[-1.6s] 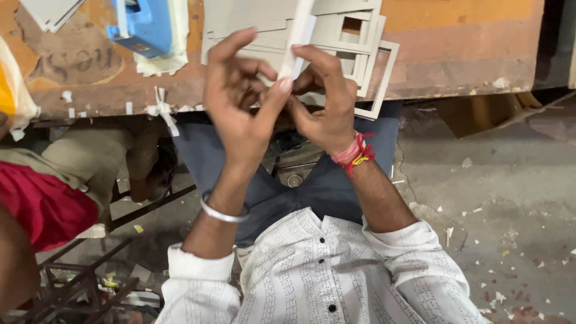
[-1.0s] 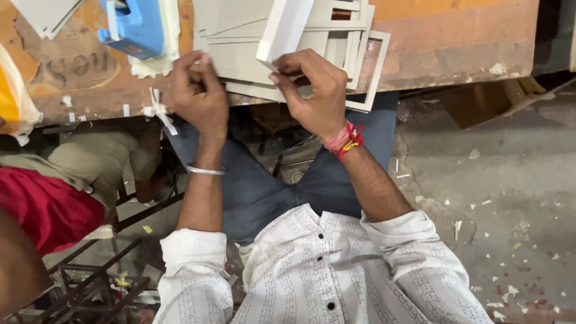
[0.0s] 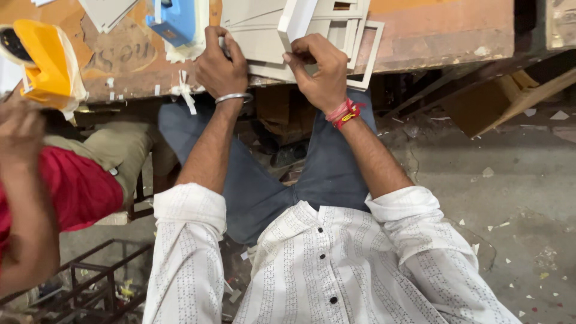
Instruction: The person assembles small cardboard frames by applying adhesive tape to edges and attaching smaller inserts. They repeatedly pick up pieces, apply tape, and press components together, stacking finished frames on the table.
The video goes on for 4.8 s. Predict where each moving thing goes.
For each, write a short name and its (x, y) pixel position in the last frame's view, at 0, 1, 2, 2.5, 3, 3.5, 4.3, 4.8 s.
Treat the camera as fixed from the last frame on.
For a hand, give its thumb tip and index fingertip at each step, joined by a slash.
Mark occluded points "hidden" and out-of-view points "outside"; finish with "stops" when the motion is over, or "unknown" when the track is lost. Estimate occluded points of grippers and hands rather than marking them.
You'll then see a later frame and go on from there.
grey cardboard window box with white lining: (297, 18) outside outside outside (283, 0) (283, 4) (283, 7) (283, 9)
left hand: (226, 35)/(224, 34) (244, 18)/(233, 10) (265, 33)/(244, 7) (263, 38)/(256, 21) (264, 44)/(259, 29) (262, 46)/(259, 35) (260, 46)/(259, 37) (164, 18)/(152, 12)
right hand: (288, 53)/(296, 50) (296, 15)/outside (295, 1)/outside (288, 39)/(287, 23) (289, 45)/(286, 32) (289, 47)/(289, 37) (287, 52)/outside (291, 50)/outside

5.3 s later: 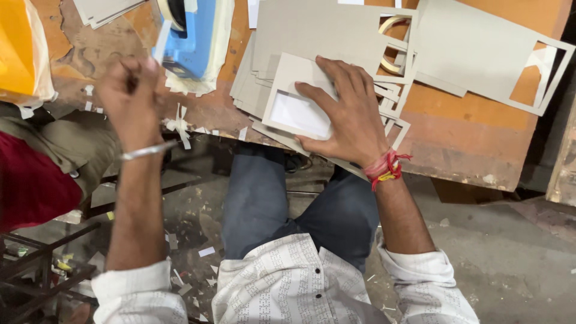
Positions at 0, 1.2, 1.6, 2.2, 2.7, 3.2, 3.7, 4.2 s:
grey cardboard window box with white lining: (301, 96) (300, 100) (297, 101) (302, 114) (307, 164) (299, 160) (308, 165) (316, 148)
small piece of white tape: (160, 50) (202, 105) (241, 119) (239, 122) (238, 138) (219, 127) (300, 186) (198, 157)
small piece of white tape: hidden (248, 130) (275, 132) (277, 140) (294, 197) hidden hidden hidden
left hand: (155, 60)/(157, 73) (244, 130)/(199, 109) (274, 136)/(242, 119) (272, 144)/(234, 124) (274, 164)/(236, 139) (264, 168)/(218, 133) (267, 196)/(284, 177) (270, 187)/(207, 154)
right hand: (303, 139)/(300, 87) (298, 144)/(295, 90) (295, 146)/(291, 93) (296, 162)/(293, 110) (292, 216)/(310, 165) (280, 186)/(281, 179) (288, 195)/(295, 193) (289, 175)/(327, 155)

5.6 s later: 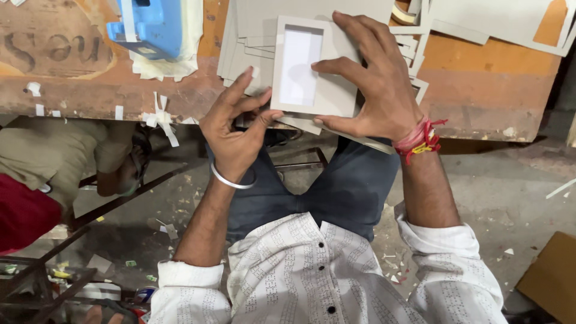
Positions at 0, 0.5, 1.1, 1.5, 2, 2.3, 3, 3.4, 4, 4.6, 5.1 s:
grey cardboard window box with white lining: (315, 67) (317, 67) (311, 68) (307, 69) (305, 73) (307, 81) (278, 158) (305, 101) (307, 74) (362, 68) outside
small piece of white tape: (254, 72) (257, 71) (239, 73) (298, 126) (301, 121) hidden hidden hidden hidden hidden hidden
left hand: (280, 110)/(249, 70) (282, 108)/(254, 68) (270, 103)/(233, 74) (293, 124)/(291, 131) (300, 112)/(291, 133) (303, 121)/(292, 129) (292, 168)/(277, 164) (284, 154)/(272, 135) (263, 89)/(247, 72) (237, 59)/(232, 59) (255, 63)/(252, 63)
right hand: (323, 116)/(321, 68) (324, 116)/(321, 71) (318, 121)/(314, 73) (313, 121)/(309, 74) (315, 122)/(309, 76) (316, 133)/(310, 84) (319, 227)/(290, 156) (284, 187)/(323, 130) (332, 131)/(345, 108) (356, 115)/(365, 105) (426, 66)/(441, 57)

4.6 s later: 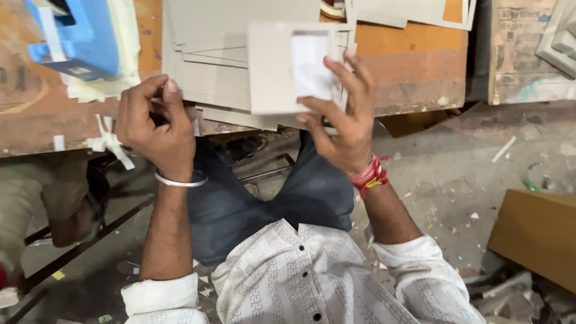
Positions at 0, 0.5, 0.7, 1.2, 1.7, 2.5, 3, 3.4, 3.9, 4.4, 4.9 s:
grey cardboard window box with white lining: (293, 68) outside outside hidden hidden hidden hidden hidden hidden hidden hidden
grey cardboard window box blank: (229, 18) (229, 18) (229, 18) (229, 18) (229, 18) outside (291, 36) (277, 52) (248, 105) (296, 143) (312, 193)
stack of flat grey cardboard blanks: (256, 61) (256, 61) (256, 61) (256, 61) (256, 61) (279, 43) (275, 54) (266, 69) (267, 54) stops
left hand: (170, 78)/(165, 79) (188, 79)/(185, 80) (187, 74)/(185, 74) (183, 69)/(181, 69) (185, 67)/(182, 67) (187, 76)/(178, 73) (292, 117)/(276, 110) (314, 115)/(296, 106) (229, 126)/(200, 107) (255, 148)/(234, 127) (270, 175)/(273, 180)
right hand: (299, 114)/(305, 103) (347, 56)/(356, 46) outside unknown

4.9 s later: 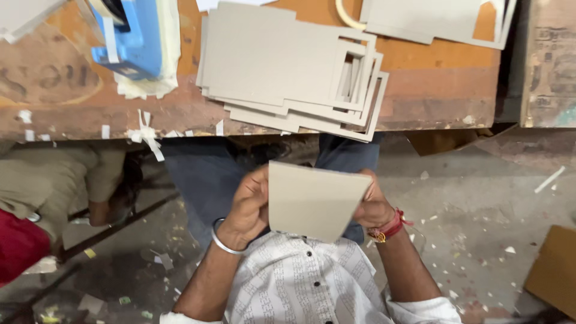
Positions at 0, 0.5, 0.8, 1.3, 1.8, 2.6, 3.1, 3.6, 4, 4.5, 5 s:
grey cardboard window box blank: (315, 200) (323, 181) (312, 182) (322, 203) (352, 105) (324, 52) (324, 53) (327, 58) (322, 54) (321, 55) (322, 61)
small piece of white tape: hidden hidden hidden hidden hidden hidden hidden (125, 20) (125, 55) (101, 61) (77, 68)
left hand: (278, 180)/(280, 184) (258, 168)/(272, 164) (278, 174)/(280, 175) (296, 205)/(298, 205) (288, 156)/(295, 154) (296, 109)/(300, 104) (165, 88)/(154, 80) (127, 30)/(132, 44) (126, 58)/(125, 72) (110, 44)/(46, 15) (131, 76)/(68, 65)
right hand: (355, 206)/(348, 194) (361, 165)/(354, 167) (349, 162)/(344, 168) (331, 175)/(338, 174) (319, 182)/(307, 109) (286, 105)/(306, 76) (288, 101)/(306, 77) (285, 99)/(303, 77) stops

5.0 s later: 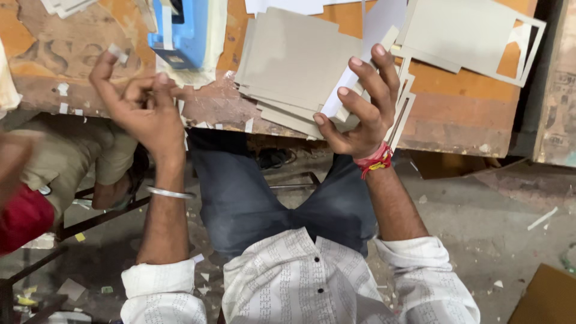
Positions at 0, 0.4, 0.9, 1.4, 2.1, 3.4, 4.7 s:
grey cardboard window box blank: (360, 72) (359, 71) (363, 74) (366, 71) (364, 73) (357, 78) (364, 83)
small piece of white tape: (118, 54) (243, 67) (271, 67) (268, 44) (300, 69) (324, 54) hidden
small piece of white tape: (163, 72) (283, 111) (307, 95) (306, 72) (341, 114) (338, 117) (337, 123)
left hand: (167, 66)/(110, 50) (280, 108)/(233, 67) (327, 116)/(271, 68) (333, 116)/(264, 60) (340, 121)/(293, 75) (342, 99)/(314, 53) (317, 213)/(312, 192)
right hand: (314, 107)/(340, 88) (312, 110)/(338, 88) (316, 112)/(345, 92) (316, 112)/(342, 90) (318, 118)/(340, 91) (313, 104)/(357, 83) (318, 107)/(343, 97)

